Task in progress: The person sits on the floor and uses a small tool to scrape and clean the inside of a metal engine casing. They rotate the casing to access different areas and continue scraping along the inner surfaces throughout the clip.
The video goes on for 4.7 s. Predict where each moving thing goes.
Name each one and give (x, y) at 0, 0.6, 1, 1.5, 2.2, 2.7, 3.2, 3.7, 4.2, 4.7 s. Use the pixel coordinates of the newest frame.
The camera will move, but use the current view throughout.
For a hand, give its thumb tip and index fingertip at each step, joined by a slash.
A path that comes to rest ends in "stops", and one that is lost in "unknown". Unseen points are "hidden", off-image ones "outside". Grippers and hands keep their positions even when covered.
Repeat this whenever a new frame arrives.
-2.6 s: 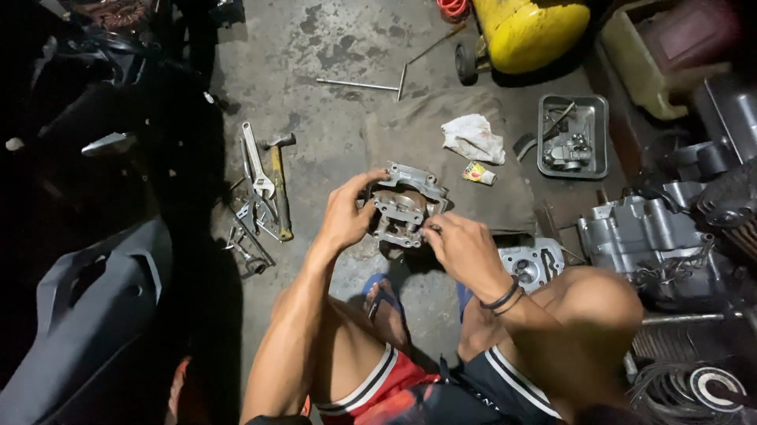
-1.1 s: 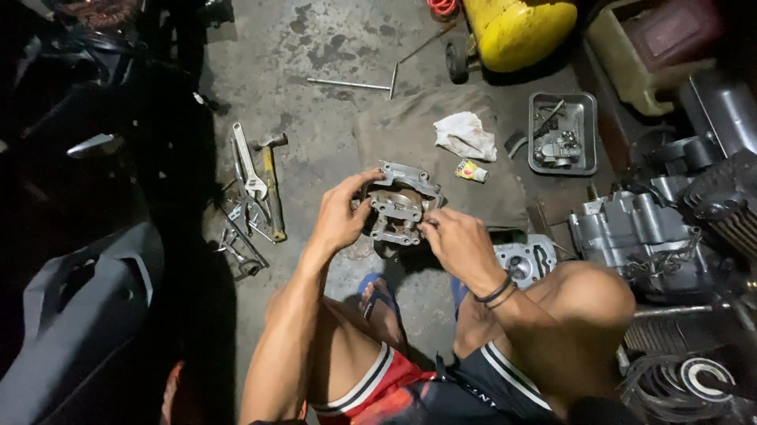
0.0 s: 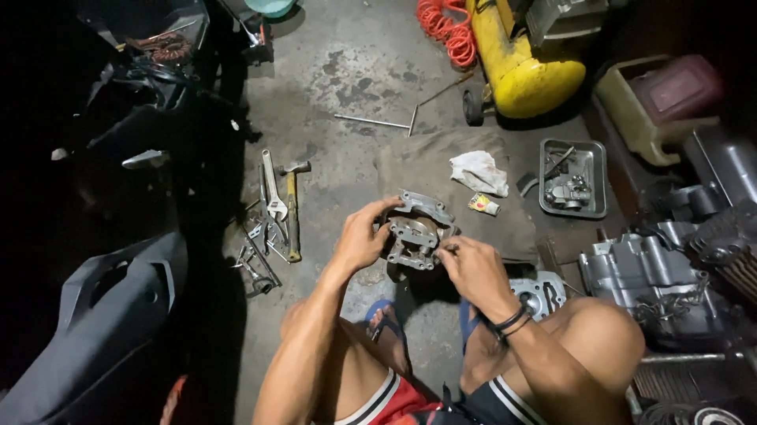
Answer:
small metal scraping tool: (448, 249) (451, 252) (443, 253) (444, 254) (448, 246) (448, 248) (440, 253) (442, 257) (456, 251) (463, 243)

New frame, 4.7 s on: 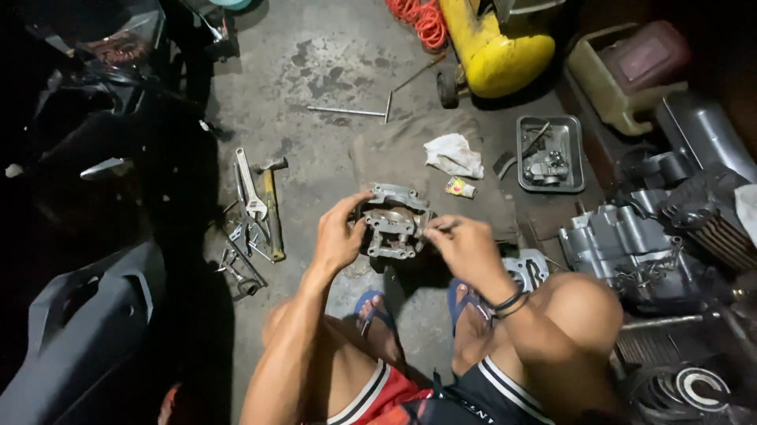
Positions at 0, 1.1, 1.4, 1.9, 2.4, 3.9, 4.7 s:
finned metal engine casing: (394, 223) (383, 213) (378, 196) (379, 187) (375, 170) (381, 178) (385, 201)
small metal scraping tool: (441, 229) (463, 208) (465, 200) (467, 202) (479, 160) (436, 163) (417, 197)
left hand: (360, 223)/(372, 195) (383, 244)/(347, 189) (375, 214)/(347, 183) (374, 199)/(344, 184) (394, 177)/(350, 155) (390, 209)/(355, 149) (397, 232)/(373, 172)
right hand: (431, 237)/(430, 231) (442, 211)/(441, 200) (444, 202)/(445, 191) (446, 206)/(446, 196) (445, 176)/(449, 162) (417, 173)/(420, 163) (409, 203)/(416, 201)

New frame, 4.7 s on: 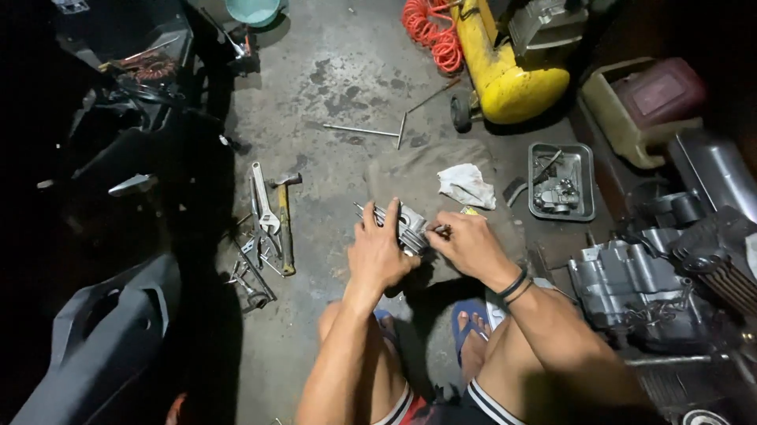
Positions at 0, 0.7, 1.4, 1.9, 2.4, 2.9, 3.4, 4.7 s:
small metal scraping tool: (436, 230) (449, 225) (454, 223) (450, 224) (451, 223) (448, 211) (442, 216) (442, 216)
right hand: (428, 235)/(435, 233) (439, 230)/(448, 230) (444, 226)/(455, 227) (440, 228)/(446, 226) (443, 232)/(447, 229) (443, 219)/(445, 218) (439, 221)/(444, 222) (441, 219)/(442, 213)

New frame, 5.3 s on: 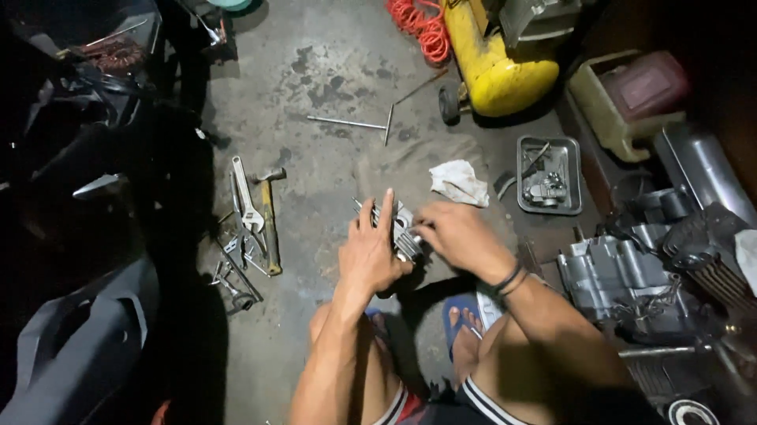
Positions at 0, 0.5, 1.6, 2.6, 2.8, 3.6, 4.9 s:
small metal scraping tool: (422, 224) (425, 221) (440, 211) (428, 221) (425, 211) (423, 212) (428, 216)
right hand: (421, 230)/(420, 226) (422, 228)/(420, 222) (437, 214)/(435, 210) (429, 228)/(429, 224) (426, 214)/(429, 214) (430, 217)/(433, 216) (436, 218)/(433, 214)

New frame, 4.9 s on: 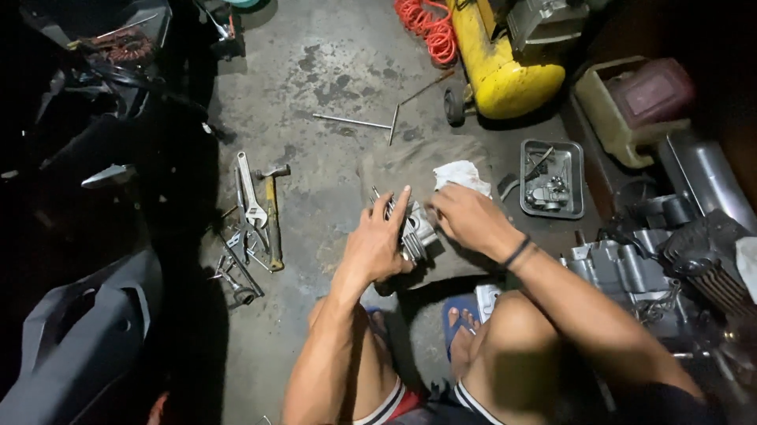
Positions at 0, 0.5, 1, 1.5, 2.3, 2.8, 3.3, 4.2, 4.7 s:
small metal scraping tool: (433, 213) (431, 227) (434, 229) (447, 203) (446, 200) (437, 233) (447, 195) (426, 226) (438, 248)
left hand: (408, 268)/(405, 190) (434, 264)/(397, 194) (414, 262)/(387, 197) (414, 254)/(392, 200) (416, 257)/(400, 202) (414, 255)/(397, 200) (414, 255)/(399, 200) (413, 255)/(402, 202) (399, 223)/(401, 203)
right hand: (441, 215)/(438, 211) (434, 232)/(440, 231) (438, 233)/(441, 229) (444, 228)/(442, 225) (440, 227)/(440, 222) (449, 239)/(451, 238) (433, 217)/(437, 217) (425, 232)/(429, 232) (431, 249)/(431, 245)

